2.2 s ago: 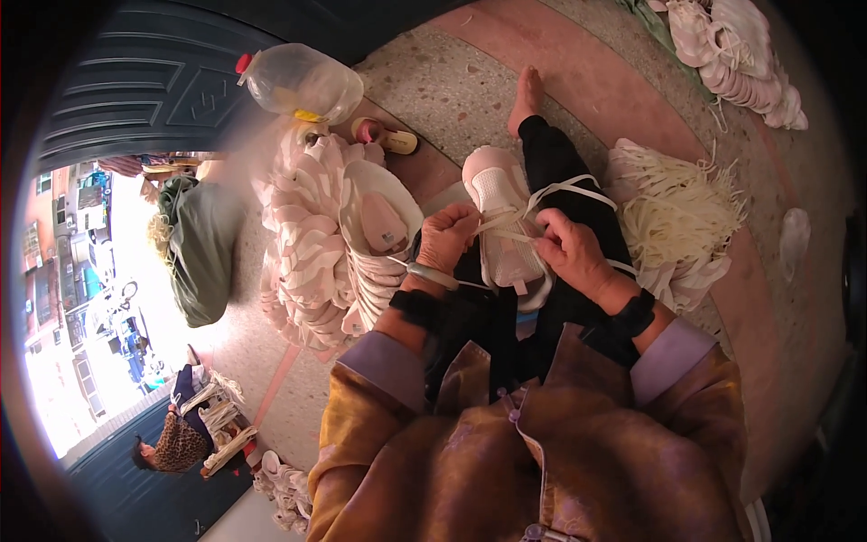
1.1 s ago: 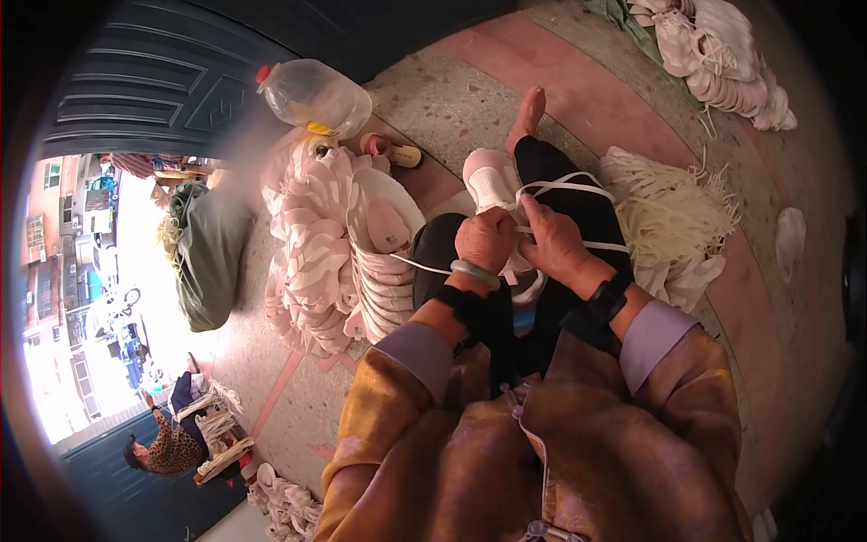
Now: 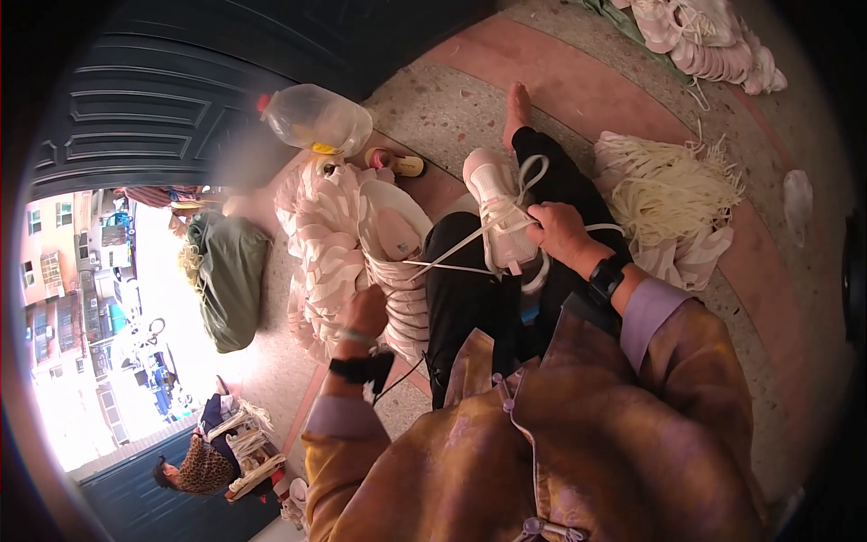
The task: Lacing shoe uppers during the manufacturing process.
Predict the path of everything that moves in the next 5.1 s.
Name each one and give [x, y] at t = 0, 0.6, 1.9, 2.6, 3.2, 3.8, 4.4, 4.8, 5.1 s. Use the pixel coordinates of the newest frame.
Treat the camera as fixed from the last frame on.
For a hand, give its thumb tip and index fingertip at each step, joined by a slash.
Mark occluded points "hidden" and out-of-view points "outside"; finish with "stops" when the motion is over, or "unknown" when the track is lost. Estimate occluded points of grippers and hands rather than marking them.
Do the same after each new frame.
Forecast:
white flat shoelace: [494, 220] [493, 227] [489, 224] [506, 215] stops
left hand: [385, 298]/[386, 295] [346, 347]/[343, 344] [443, 276]/[441, 276] [347, 310]/[348, 311] [399, 287]/[397, 285] [478, 215]/[480, 224] [468, 222]/[464, 230] [469, 230]/[469, 236] [471, 232]/[468, 237]
right hand: [535, 225]/[542, 222] [534, 218]/[534, 198] [527, 224]/[524, 199] [694, 194]/[692, 193] [658, 216]/[662, 223] [523, 200]/[524, 195] [535, 202]/[537, 202] stops

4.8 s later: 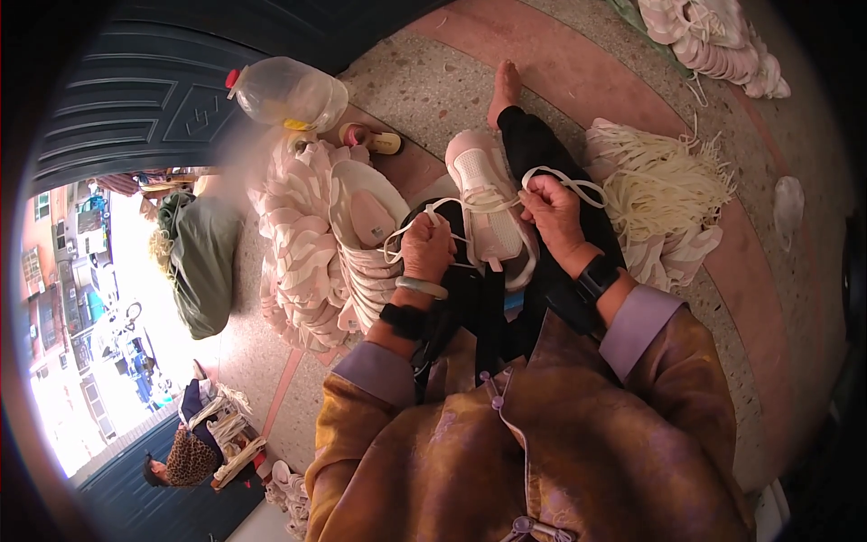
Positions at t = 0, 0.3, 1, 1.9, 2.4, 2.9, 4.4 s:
left hand: [446, 221]/[446, 228] [448, 223]/[445, 229] [450, 228]/[445, 224] [454, 228]/[456, 227] [457, 229]/[458, 229] [453, 229]/[453, 224] [463, 213]/[463, 207]
right hand: [522, 194]/[523, 193] [519, 198]/[522, 194] [518, 207]/[516, 207] [517, 191]/[518, 187] [519, 195]/[519, 189] [507, 197]/[503, 190] [522, 221]/[524, 193]

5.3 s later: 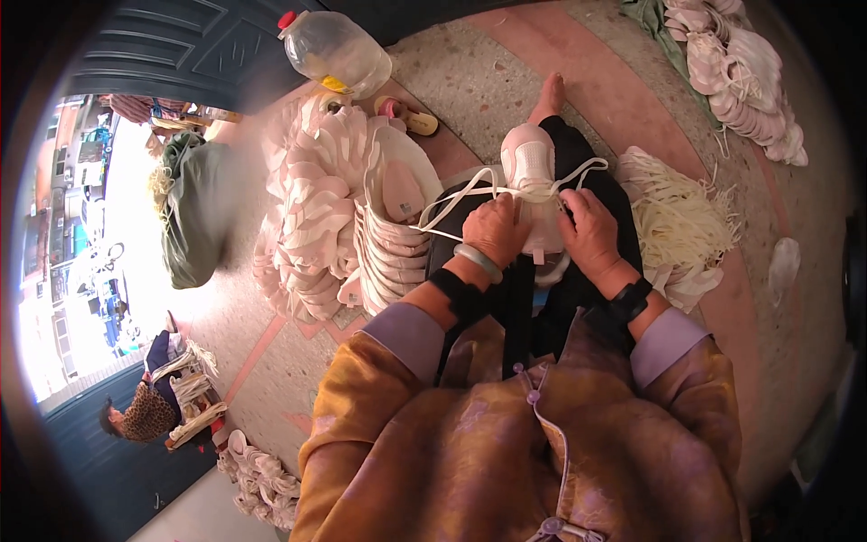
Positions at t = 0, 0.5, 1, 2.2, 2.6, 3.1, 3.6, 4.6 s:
pale pink shoe upper: [532, 194] [531, 184] [539, 183] [534, 199] [537, 199] [538, 199] [555, 215] [536, 200]
white flat shoelace: [523, 191] [521, 193] [522, 188] [549, 210] [544, 212] [550, 205] [586, 227] [533, 202]
left hand: [528, 223]/[509, 211] [513, 218]/[507, 218] [514, 213]/[515, 199] [504, 193]/[504, 195] [518, 192]/[513, 212] [516, 182]/[512, 191] [628, 290]/[630, 300] [397, 179]/[403, 167]
right hand: [565, 212]/[564, 197] [525, 212]/[526, 210] [530, 211]/[530, 211] [703, 306]/[703, 306] [712, 304]/[712, 304] [743, 292]/[742, 287] [642, 297]/[647, 292] [574, 231]/[573, 224]

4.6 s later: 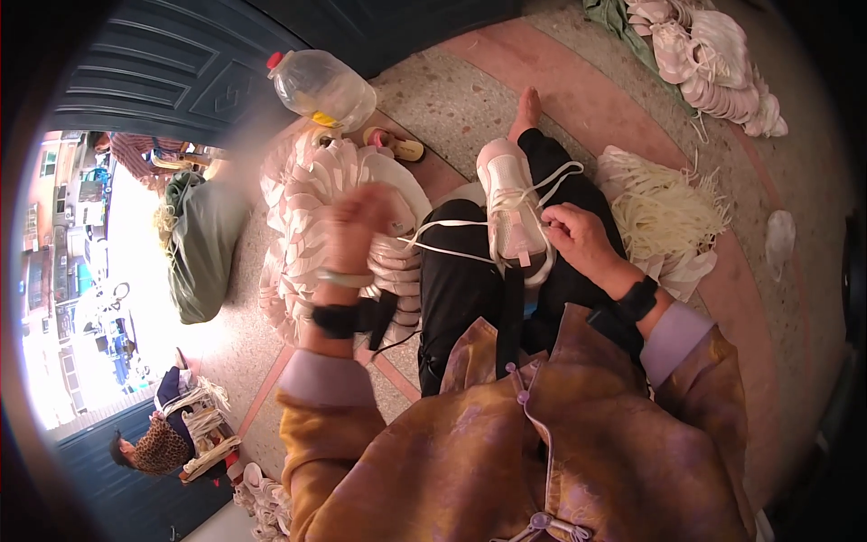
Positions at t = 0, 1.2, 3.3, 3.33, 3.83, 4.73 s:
white flat shoelace: [507, 206] [511, 199] [523, 209] [524, 211] [534, 209] [530, 198]
left hand: [383, 199]/[387, 188] [496, 233]/[495, 226] [497, 239]/[494, 224] [497, 239]/[496, 224] [488, 236]/[490, 227] [522, 221]/[518, 218]
right hand: [551, 230]/[549, 223] [529, 224]/[527, 208] [558, 228]/[555, 226] [569, 225]/[566, 223] [595, 226]/[598, 221] [532, 225]/[537, 216]

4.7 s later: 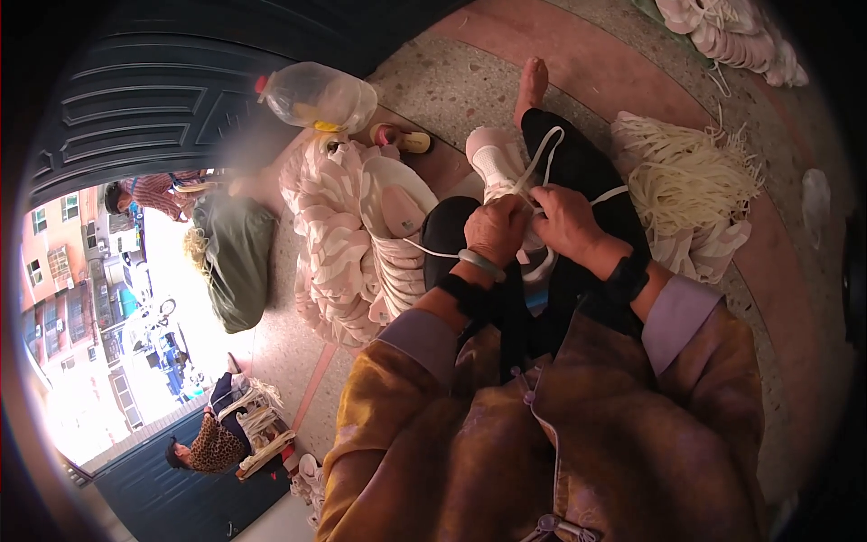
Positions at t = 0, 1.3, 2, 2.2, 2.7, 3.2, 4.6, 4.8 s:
white flat shoelace: [530, 186] [509, 209] [514, 205] [513, 204] [504, 218] [498, 214] [582, 175] [596, 169]
left hand: [524, 211]/[520, 208] [451, 245]/[444, 239] [489, 237]/[483, 232] [490, 239]/[485, 238] [455, 278]/[445, 279] [470, 271]/[465, 269] [489, 244]/[489, 241] [493, 243]/[492, 239]
right hand: [535, 215]/[539, 204] [545, 216]/[545, 197] [534, 202]/[541, 204] [530, 215]/[537, 197] [535, 215]/[537, 196] [473, 243]/[475, 242] [766, 48]/[749, 30] [772, 55]/[758, 38]

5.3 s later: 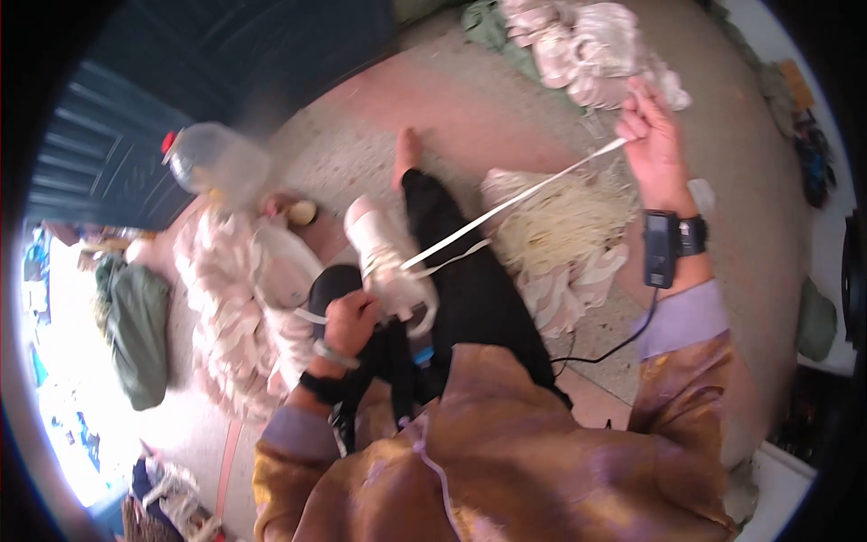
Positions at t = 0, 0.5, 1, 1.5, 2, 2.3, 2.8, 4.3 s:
white flat shoelace: [459, 234] [404, 260] [402, 256] [399, 258] stops
left hand: [376, 304]/[374, 303] [386, 291]/[384, 287] [389, 293]/[386, 289] [386, 290]/[383, 288] stops
right hand: [635, 94]/[624, 85] [427, 259]/[420, 250] [415, 282]/[416, 281] [408, 273]/[409, 269] [405, 269]/[402, 261] [409, 274]/[406, 266] [407, 275]/[404, 270] [402, 274]/[398, 263]

